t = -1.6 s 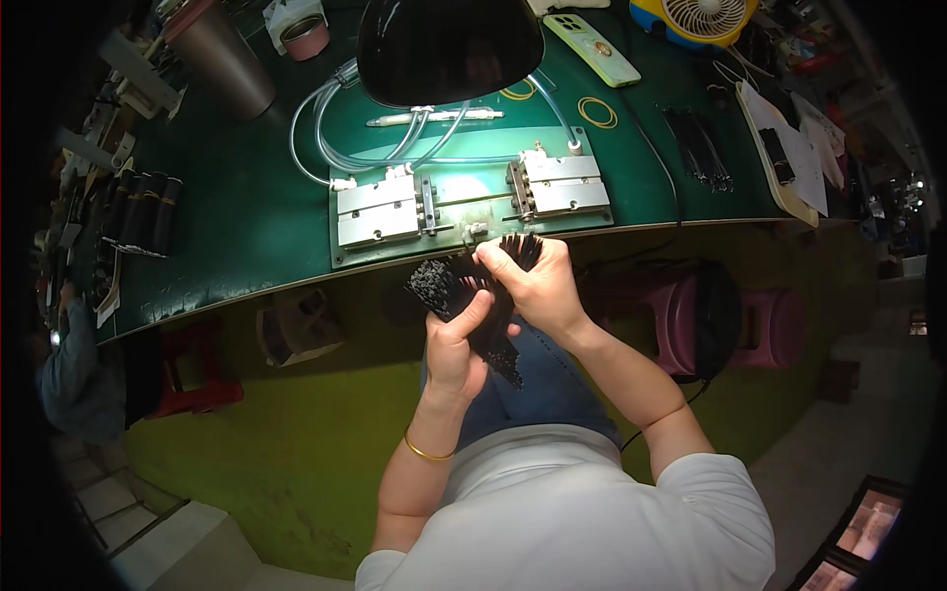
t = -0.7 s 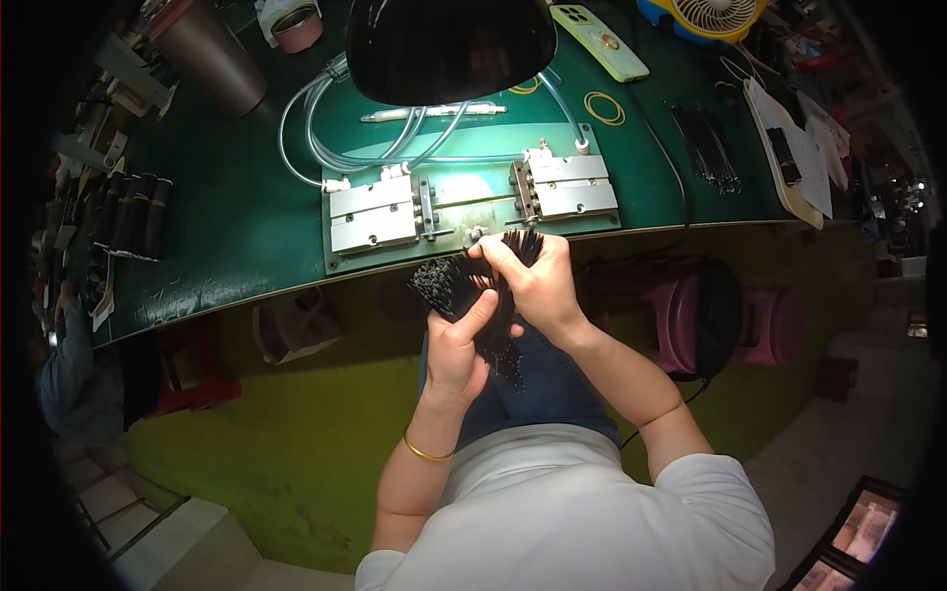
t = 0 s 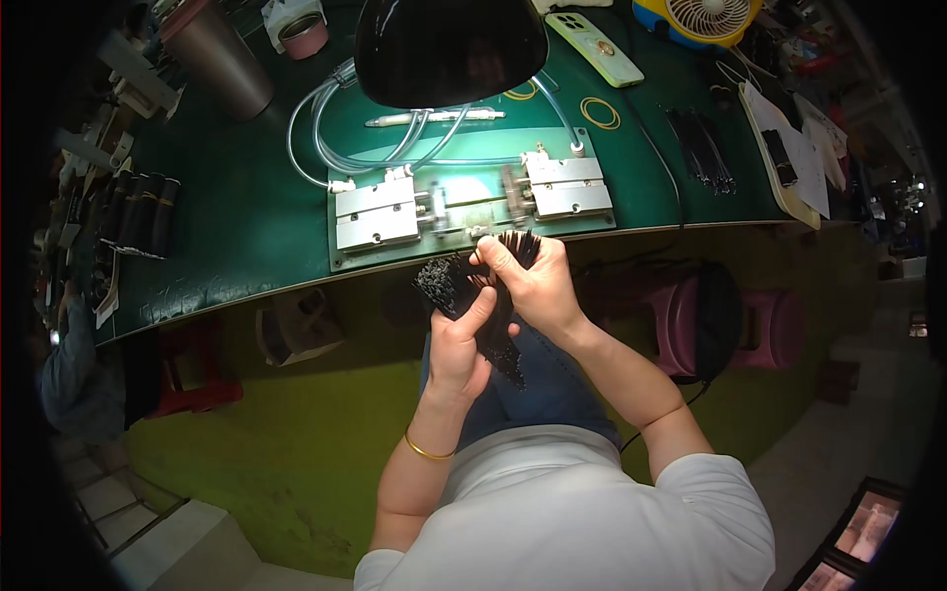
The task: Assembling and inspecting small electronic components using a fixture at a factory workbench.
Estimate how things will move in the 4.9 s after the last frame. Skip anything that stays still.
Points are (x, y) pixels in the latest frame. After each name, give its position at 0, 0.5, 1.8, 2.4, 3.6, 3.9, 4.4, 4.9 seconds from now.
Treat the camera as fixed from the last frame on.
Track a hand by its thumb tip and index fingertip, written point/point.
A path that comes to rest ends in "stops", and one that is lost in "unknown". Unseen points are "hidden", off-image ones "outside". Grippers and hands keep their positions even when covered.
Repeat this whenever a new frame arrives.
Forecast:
bundle of thin black wires: (468, 297) (468, 293) (461, 296) (468, 300) (469, 295) (462, 293) (489, 292) (463, 300)
left hand: (487, 290)/(491, 277) (488, 285)/(489, 272) (492, 289)/(491, 274) (491, 293)/(490, 280) (490, 288)/(491, 279) (488, 289)/(486, 280) (512, 280)/(509, 275) (496, 297)/(492, 288)
right hand: (482, 244)/(476, 263) (484, 243)/(474, 255) (484, 242)/(474, 254) (486, 246)/(476, 255) (486, 250)/(477, 265) (485, 242)/(475, 256) (507, 230)/(500, 247) (484, 247)/(477, 261)

